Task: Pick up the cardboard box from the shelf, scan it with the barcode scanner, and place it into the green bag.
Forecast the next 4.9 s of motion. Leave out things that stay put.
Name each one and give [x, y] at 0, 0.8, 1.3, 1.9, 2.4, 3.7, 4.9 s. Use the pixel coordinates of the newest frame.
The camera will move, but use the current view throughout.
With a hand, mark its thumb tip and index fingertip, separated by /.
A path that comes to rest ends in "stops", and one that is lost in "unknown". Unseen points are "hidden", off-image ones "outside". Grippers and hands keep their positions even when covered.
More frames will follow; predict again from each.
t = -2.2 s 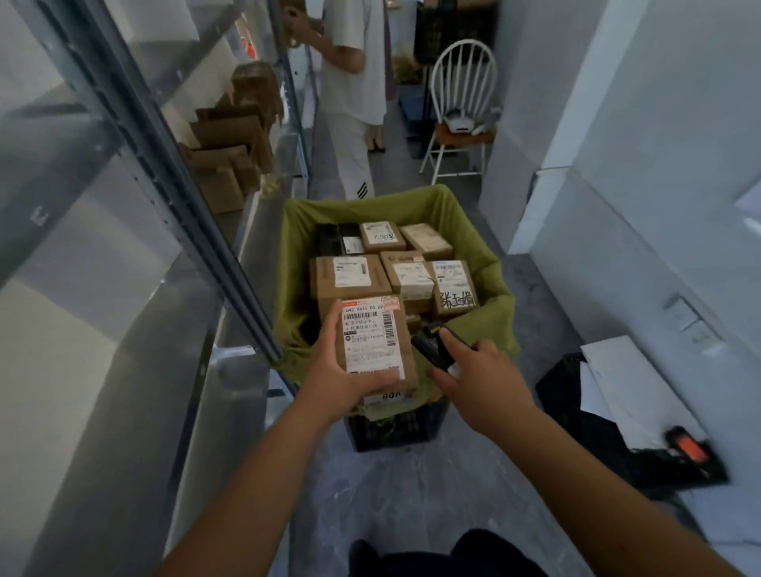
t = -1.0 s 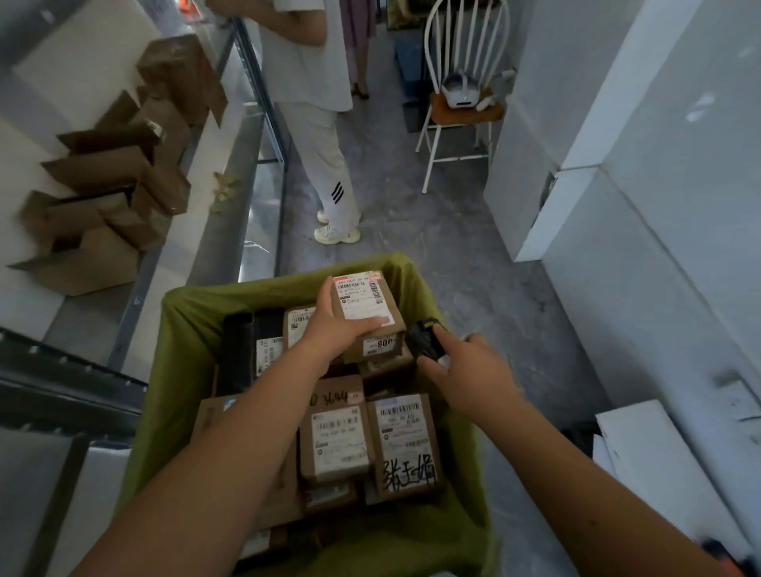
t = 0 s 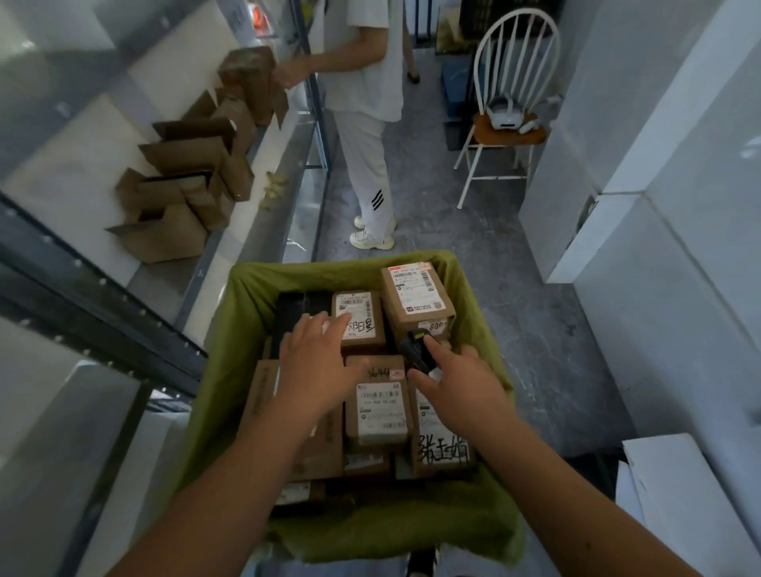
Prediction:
black handheld barcode scanner: [417, 352] [160, 522] outside hidden hidden hidden hidden
left hand: [369, 352]/[346, 304] [107, 572]/[42, 520] outside unknown
right hand: [412, 366]/[430, 327] [156, 554]/[171, 475] outside unknown

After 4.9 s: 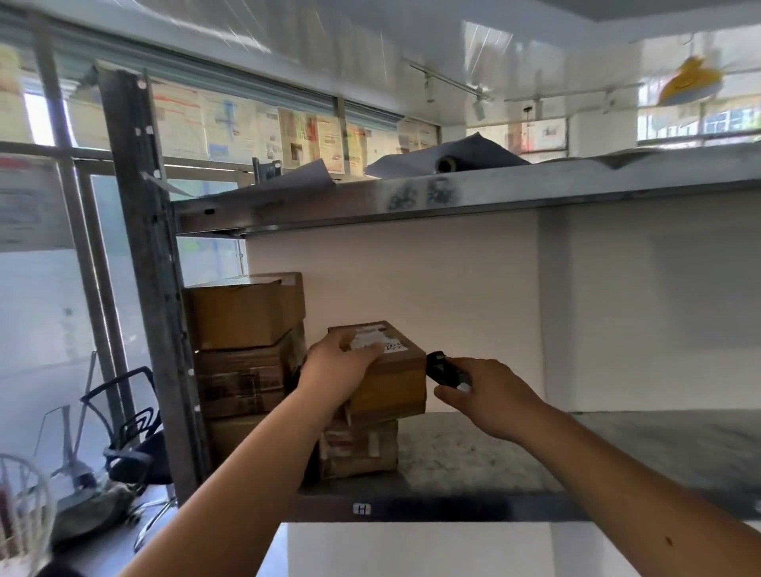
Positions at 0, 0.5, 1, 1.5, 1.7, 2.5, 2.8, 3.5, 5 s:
black handheld barcode scanner: [445, 370] [451, 376] [490, 382] [607, 460] [666, 523] outside hidden hidden hidden
yellow-taped cardboard box: [380, 370] [388, 363] [419, 354] [513, 405] [549, 448] outside outside outside outside
left hand: [384, 332]/[355, 328] [401, 365]/[363, 319] [453, 378]/[390, 310] [569, 485]/[475, 356] [621, 550]/[510, 393] outside unknown
right hand: [436, 383]/[440, 360] [442, 390]/[448, 361] [479, 393]/[479, 362] [589, 470]/[583, 437] [644, 532]/[634, 499] outside unknown

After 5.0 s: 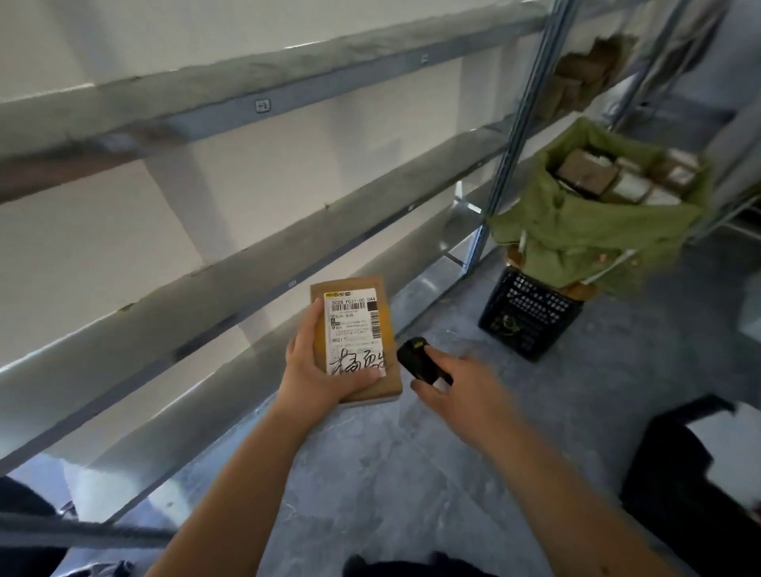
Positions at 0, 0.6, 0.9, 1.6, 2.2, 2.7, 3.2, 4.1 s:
black handheld barcode scanner: [421, 360] [561, 320] [621, 265] [667, 199] [664, 166] [687, 149] [694, 142] [678, 142]
yellow-taped cardboard box: [356, 340] [525, 269] [597, 214] [644, 154] [640, 131] [663, 123] [654, 139] [663, 127]
left hand: [382, 375]/[322, 300] [540, 304]/[505, 230] [605, 248]/[577, 187] [652, 174]/[626, 135] [644, 143]/[632, 117] [680, 122]/[650, 115] [655, 140]/[643, 128] [646, 136]/[646, 120]
right hand: [413, 377]/[425, 339] [549, 329]/[575, 302] [611, 269]/[635, 251] [661, 200]/[678, 192] [657, 164]/[676, 163] [683, 146]/[695, 147] [691, 140]/[701, 142] [671, 143]/[685, 136]

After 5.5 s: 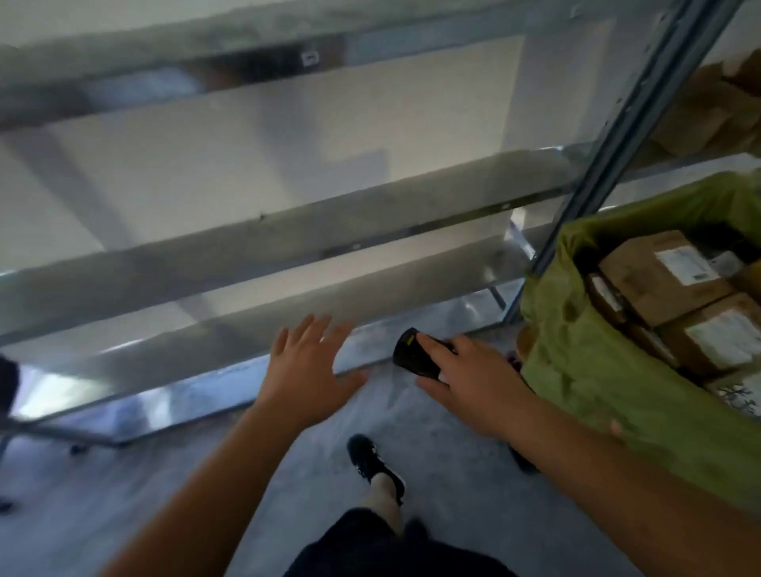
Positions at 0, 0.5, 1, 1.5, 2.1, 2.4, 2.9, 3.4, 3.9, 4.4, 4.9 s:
black handheld barcode scanner: [416, 355] [169, 460] outside outside outside outside outside outside outside outside outside
left hand: [367, 369]/[351, 316] [107, 520]/[61, 458] outside outside outside outside outside outside outside outside outside
right hand: [418, 374]/[421, 329] [169, 487]/[173, 423] outside outside outside outside outside outside outside outside outside

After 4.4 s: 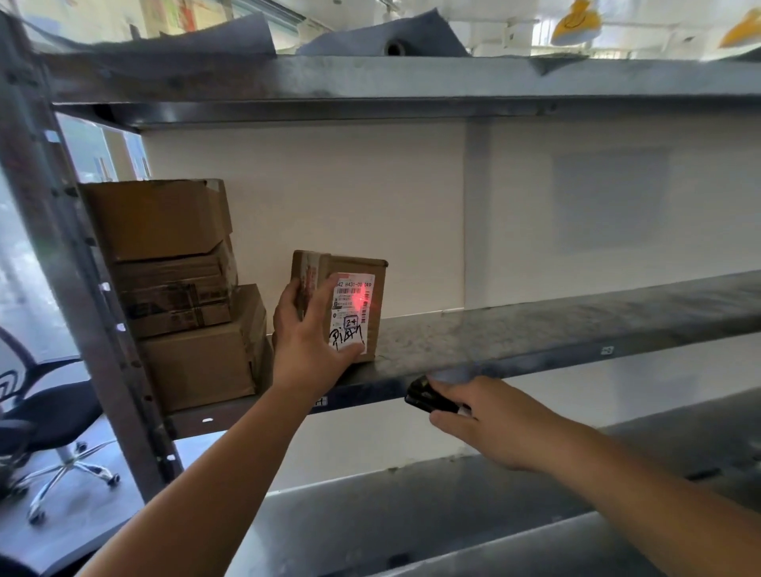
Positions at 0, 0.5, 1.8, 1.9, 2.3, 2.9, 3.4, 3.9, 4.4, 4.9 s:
black handheld barcode scanner: [430, 397] [447, 413] outside outside outside outside outside outside outside outside
small cardboard box marked 2-4: [341, 306] [339, 308] outside outside outside outside outside outside outside outside
left hand: [362, 345]/[332, 270] [363, 349]/[333, 274] outside outside outside outside outside outside outside outside
right hand: [434, 413]/[421, 384] [452, 432]/[441, 399] outside outside outside outside outside outside outside outside

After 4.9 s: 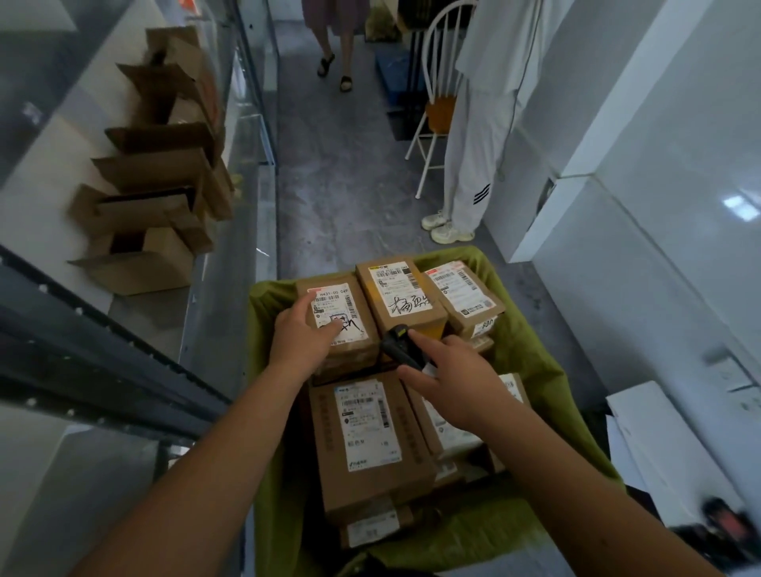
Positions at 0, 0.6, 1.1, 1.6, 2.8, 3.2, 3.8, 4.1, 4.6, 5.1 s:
black handheld barcode scanner: [404, 347] [356, 417] outside hidden hidden hidden hidden hidden hidden hidden
left hand: [338, 320]/[315, 289] [291, 460]/[241, 433] outside unknown
right hand: [400, 361]/[414, 320] [360, 438]/[349, 384] outside unknown

